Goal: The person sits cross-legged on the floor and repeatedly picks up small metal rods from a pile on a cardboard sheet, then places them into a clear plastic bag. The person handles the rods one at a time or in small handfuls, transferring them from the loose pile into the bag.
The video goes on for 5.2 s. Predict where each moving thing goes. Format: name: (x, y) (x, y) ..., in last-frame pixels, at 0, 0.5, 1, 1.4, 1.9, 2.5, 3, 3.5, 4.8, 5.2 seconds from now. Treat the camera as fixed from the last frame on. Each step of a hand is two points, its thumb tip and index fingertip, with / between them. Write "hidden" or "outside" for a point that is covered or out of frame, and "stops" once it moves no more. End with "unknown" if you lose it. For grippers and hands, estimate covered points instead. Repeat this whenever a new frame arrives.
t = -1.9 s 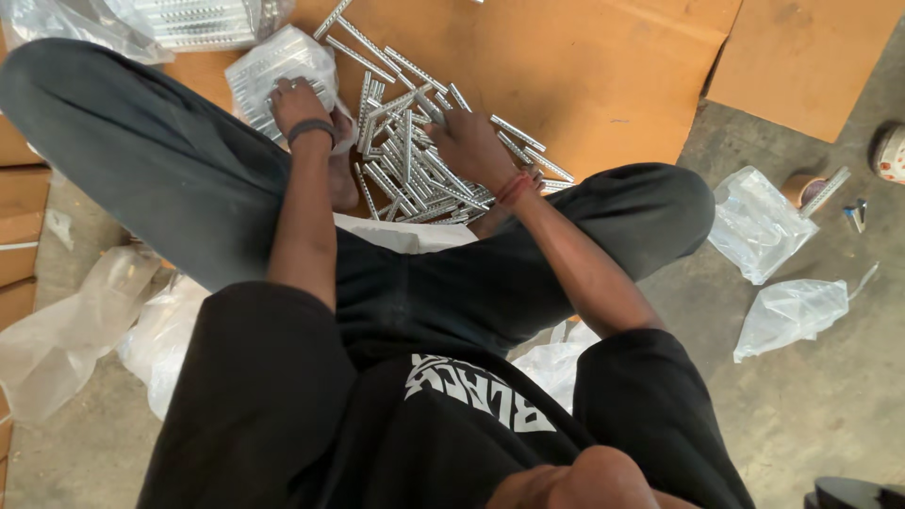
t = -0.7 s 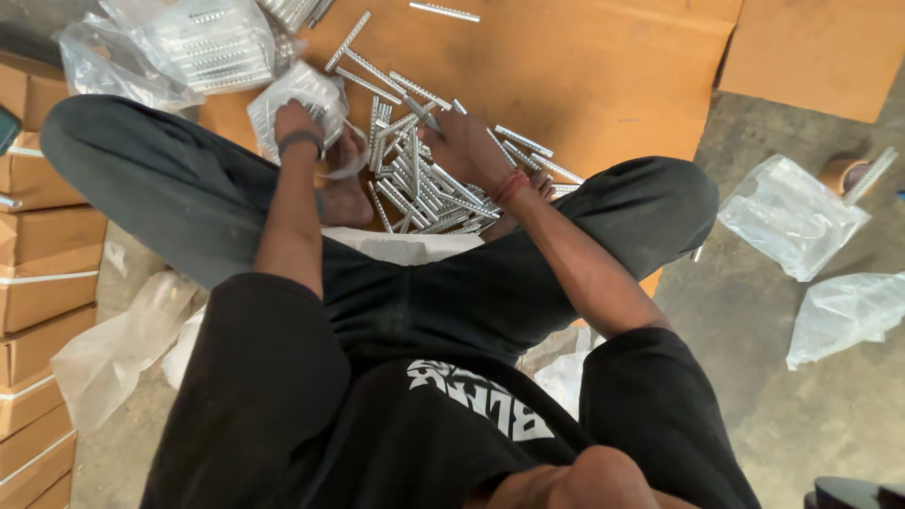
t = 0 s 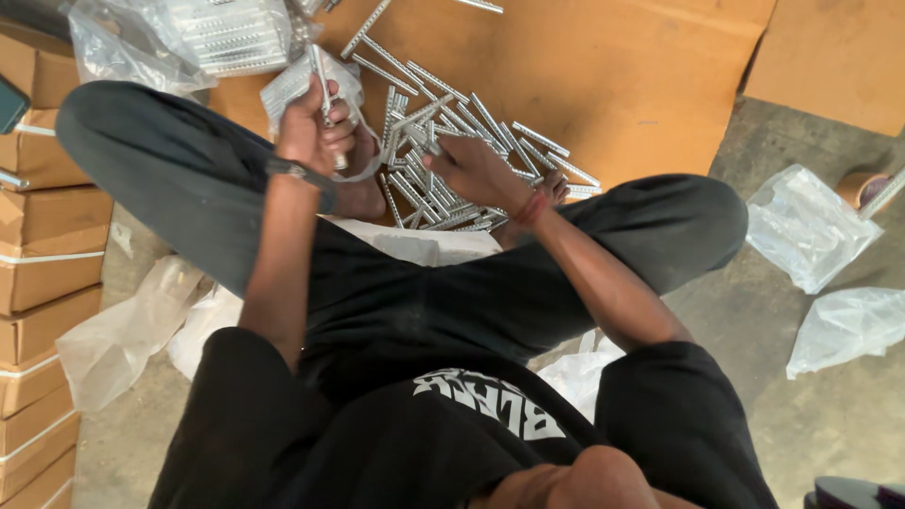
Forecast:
dark cylindrical metal gauge tool: (428, 144) (408, 140) (413, 137) (417, 151) (441, 184) (446, 110) (447, 117) (443, 113) (421, 92) (428, 81)
perforated silver metal rod: (327, 105) (338, 87) (368, 90) (392, 106) hidden hidden hidden hidden hidden hidden
perforated silver metal rod: hidden hidden hidden hidden hidden hidden (362, 131) (361, 116) (356, 88) (381, 83)
left hand: (314, 79)/(333, 94) (305, 67)/(325, 72) (336, 55)/(360, 50) (342, 56)/(369, 66) (368, 55)/(386, 64) (329, 99)/(314, 99) (344, 114)/(313, 103) (377, 137)/(370, 130) (364, 52)/(378, 33) (397, 87)/(406, 66)
right hand: (424, 159)/(451, 165) (399, 151)/(427, 161) (403, 138)/(431, 155) (423, 147)/(431, 169) (443, 174)/(438, 161) (442, 123)/(465, 140) (444, 132)/(465, 147) (443, 128)/(461, 144) (425, 108)/(438, 135) (431, 95)/(451, 117)

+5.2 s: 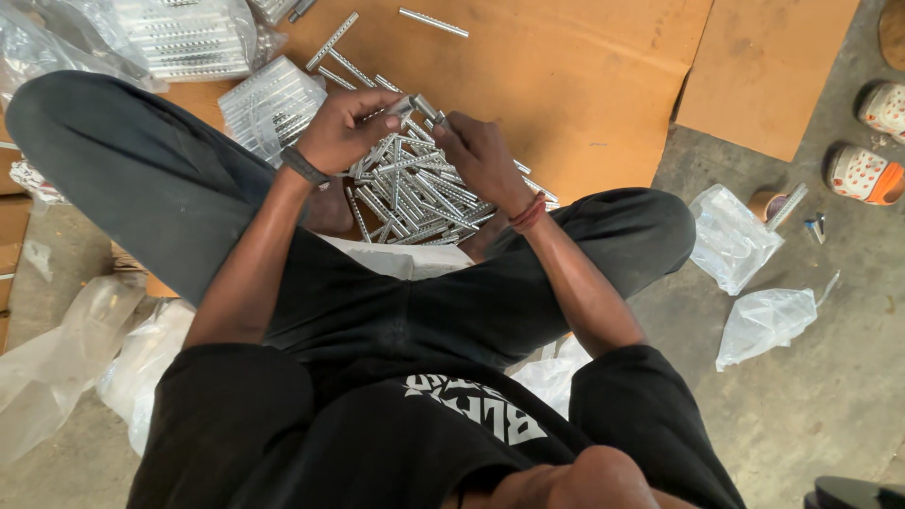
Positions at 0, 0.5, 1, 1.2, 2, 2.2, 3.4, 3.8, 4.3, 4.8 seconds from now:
dark cylindrical metal gauge tool: (431, 115) (428, 161) (490, 120) (482, 121) (476, 124) (461, 128) (575, 134) (815, 112) (795, 95) (765, 79)
perforated silver metal rod: (385, 113) (395, 154) hidden hidden hidden hidden hidden hidden hidden hidden
perforated silver metal rod: hidden hidden hidden hidden (571, 111) (571, 111) (571, 111) (642, 60) (699, 20) hidden
left hand: (400, 118)/(408, 98) (400, 158)/(387, 140) (407, 170)/(414, 151) (328, 136)/(307, 135) (335, 125)/(310, 114) (352, 97)/(342, 103) (444, 199)/(438, 195) (580, 109)/(592, 98) (569, 101)/(572, 99) (481, 137)/(488, 122)
right hand: (435, 127)/(451, 147) (440, 168)/(446, 168) (486, 131)/(506, 141) (481, 134)/(496, 141) (473, 137)/(494, 145) (461, 142)/(478, 149) (578, 149)/(593, 154) (801, 116)/(781, 123) (789, 91)/(779, 98) (752, 86)/(743, 111)

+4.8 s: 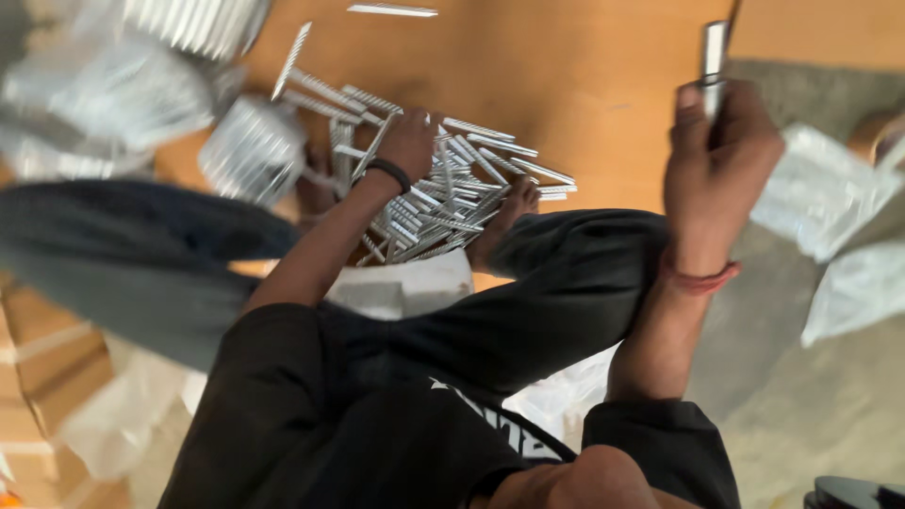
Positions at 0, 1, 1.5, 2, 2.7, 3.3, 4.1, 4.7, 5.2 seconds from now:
dark cylindrical metal gauge tool: (713, 71) (416, 88) (369, 174) (365, 197) (394, 198) (416, 165) (395, 168) (382, 186) (383, 190)
perforated silver metal rod: hidden hidden (217, 95) (248, 110) (310, 108) hidden hidden hidden hidden
left hand: (426, 145)/(432, 124) (287, 158)/(273, 155) (180, 137)/(186, 136) (302, 149)/(303, 122) (289, 100)/(305, 100) (321, 160)/(321, 162) (260, 162)/(243, 154) (239, 160)/(232, 166) (300, 172)/(262, 165)
right hand: (692, 86)/(689, 118) (409, 106)/(434, 111) (370, 194)/(397, 205) (368, 220)/(382, 221) (400, 220)/(422, 218) (412, 179)/(440, 194) (390, 187)/(418, 193) (383, 207)/(409, 210) (382, 209)/(406, 207)

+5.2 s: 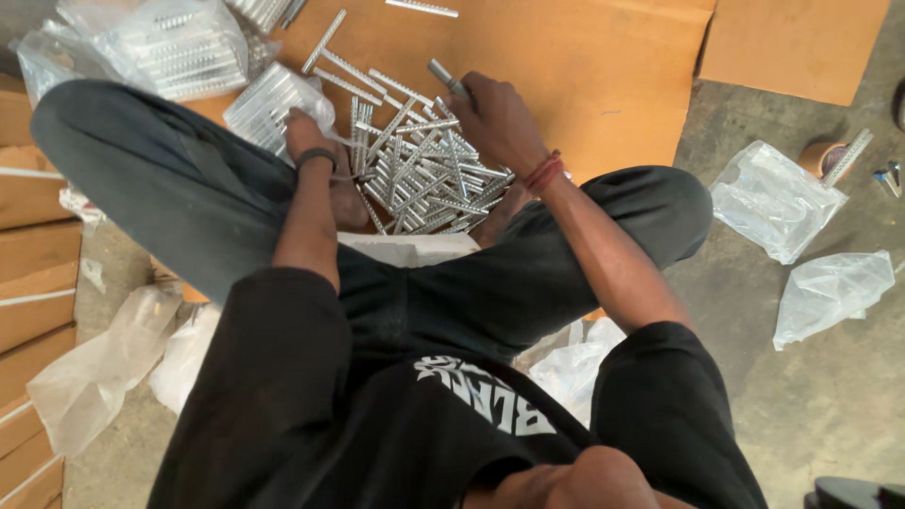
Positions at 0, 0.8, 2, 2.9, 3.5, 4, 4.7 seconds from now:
dark cylindrical metal gauge tool: (450, 81) (424, 84) (465, 94) (430, 98) (402, 97) (411, 110) (426, 125)
perforated silver metal rod: hidden (360, 59) (425, 120) hidden hidden hidden hidden
perforated silver metal rod: hidden hidden hidden hidden (294, 67) (343, 74) (395, 83)
left hand: (330, 128)/(297, 115) (319, 70)/(336, 38) (420, 158)/(426, 142) (293, 112)/(287, 108) (250, 37)/(268, 42) (261, 28)/(297, 40) (357, 40)/(382, 56)
right hand: (447, 98)/(466, 105) (420, 99)/(444, 105) (471, 103)/(488, 106) (438, 109)/(450, 105) (406, 117)/(429, 121) (399, 118)/(423, 124) (425, 121)/(438, 144)

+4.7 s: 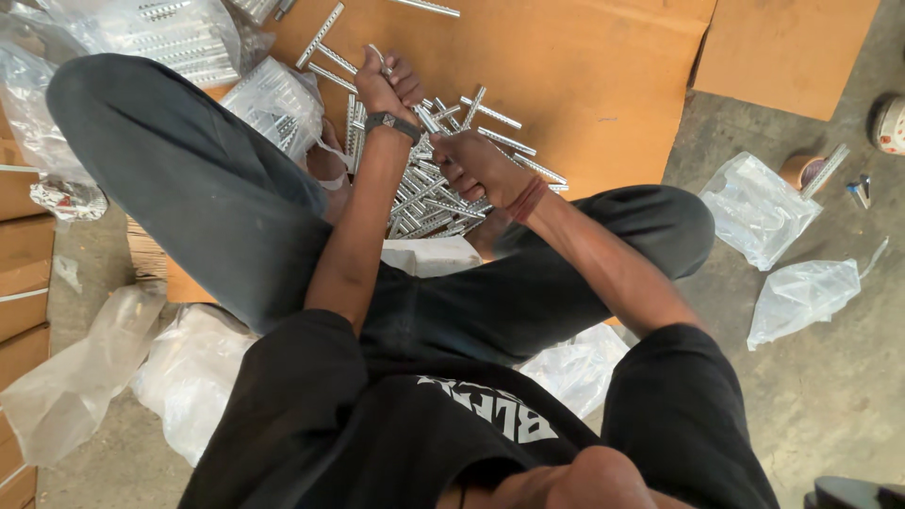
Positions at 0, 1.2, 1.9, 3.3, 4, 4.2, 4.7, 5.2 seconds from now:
dark cylindrical metal gauge tool: (440, 143) (446, 105) (432, 108) (444, 118) (425, 115) (428, 123) (419, 127) (414, 140)
left hand: (364, 46)/(391, 64) (322, 118)/(306, 115) (299, 110)/(276, 104) (390, 78)/(400, 97) (292, 107)/(284, 103) (278, 96)/(269, 91) (281, 113)/(267, 115) (304, 64)/(322, 24)
right hand: (438, 138)/(451, 162) (443, 118)/(464, 133) (431, 123)/(454, 136) (445, 140)/(466, 147) (423, 130)/(444, 139) (425, 138)/(449, 146) (421, 142)/(443, 148) (414, 159)/(440, 169)

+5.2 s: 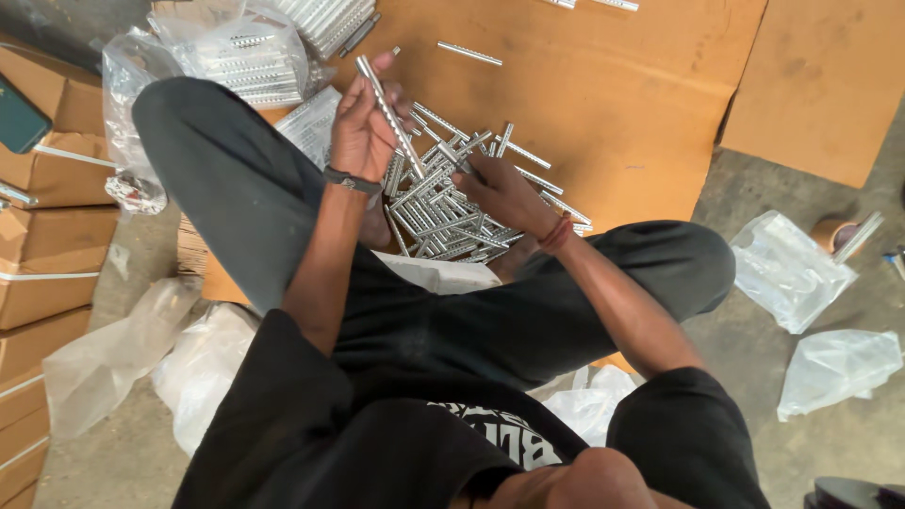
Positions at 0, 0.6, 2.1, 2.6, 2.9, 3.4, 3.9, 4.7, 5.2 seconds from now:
dark cylindrical metal gauge tool: (457, 160) (476, 150) (536, 135) (516, 138) (506, 141) (454, 151) (465, 153) (501, 127) (485, 112)
perforated silver metal rod: (390, 117) (438, 134) hidden hidden hidden hidden hidden hidden hidden
perforated silver metal rod: hidden hidden hidden hidden hidden (383, 80) (410, 106) (467, 178) hidden
left hand: (369, 85)/(388, 55) (453, 135)/(457, 124) (327, 143)/(320, 142) (345, 155)/(334, 150) (349, 158)/(336, 157) (364, 48)/(377, 45) (377, 80)/(400, 84) (390, 147)/(388, 142) (344, 144)/(349, 133)
right hand: (455, 176)/(477, 189) (481, 160)/(493, 166) (526, 144)/(541, 138) (514, 148)/(528, 148) (502, 150)/(518, 152) (457, 168)/(477, 180) (459, 160)/(474, 168) (505, 135)/(499, 163) (487, 119)/(487, 149)

